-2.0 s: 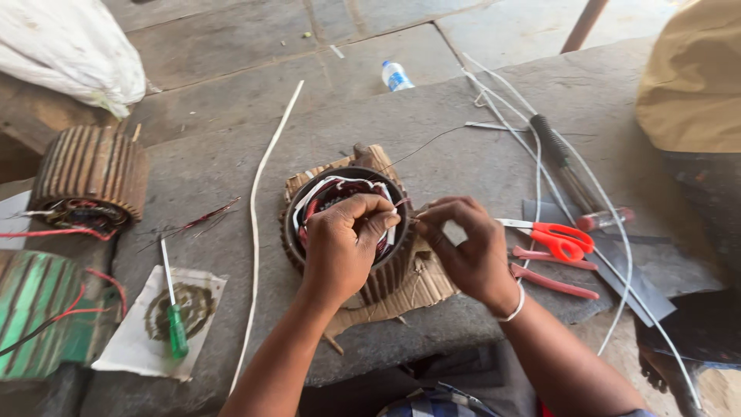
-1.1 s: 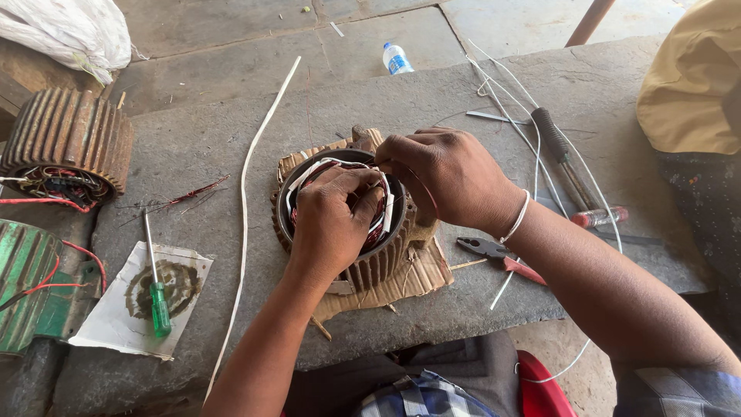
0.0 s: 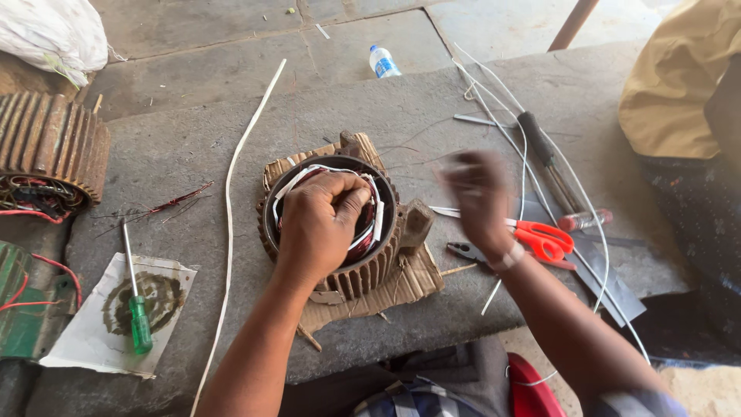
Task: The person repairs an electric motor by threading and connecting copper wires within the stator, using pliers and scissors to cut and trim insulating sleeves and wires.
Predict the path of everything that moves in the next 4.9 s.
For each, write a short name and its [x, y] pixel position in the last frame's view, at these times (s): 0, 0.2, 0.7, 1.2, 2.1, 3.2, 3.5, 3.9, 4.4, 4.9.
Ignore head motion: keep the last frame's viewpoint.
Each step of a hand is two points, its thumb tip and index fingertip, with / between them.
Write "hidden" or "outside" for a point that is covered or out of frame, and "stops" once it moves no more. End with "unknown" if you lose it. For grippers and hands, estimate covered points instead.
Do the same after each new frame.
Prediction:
thin copper lead wires: [399, 168] [400, 177] [360, 186] [360, 188] [352, 194] [359, 202] [360, 202] [363, 204] [360, 206] [366, 209]
left hand: [367, 188]/[364, 187] [368, 191]/[365, 187] [365, 193]/[361, 186] [364, 196]/[362, 189] [363, 200]/[361, 193] [366, 206]/[365, 199] stops
right hand: [454, 180]/[459, 167] [512, 187]/[517, 179] [363, 194]/[374, 186] [371, 189]/[382, 186] [382, 207]/[363, 195] [377, 212]/[369, 197] [382, 209]/[370, 198] [377, 205]/[385, 202] [385, 210]/[375, 201] [372, 216]/[377, 202]

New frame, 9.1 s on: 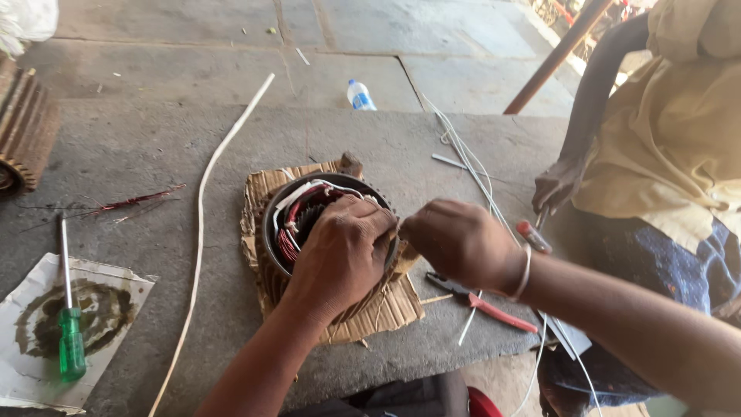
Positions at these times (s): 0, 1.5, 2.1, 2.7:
right hand: [397, 232]/[404, 229] [412, 236]/[410, 224] [412, 226]/[410, 220] [412, 238]/[411, 224]

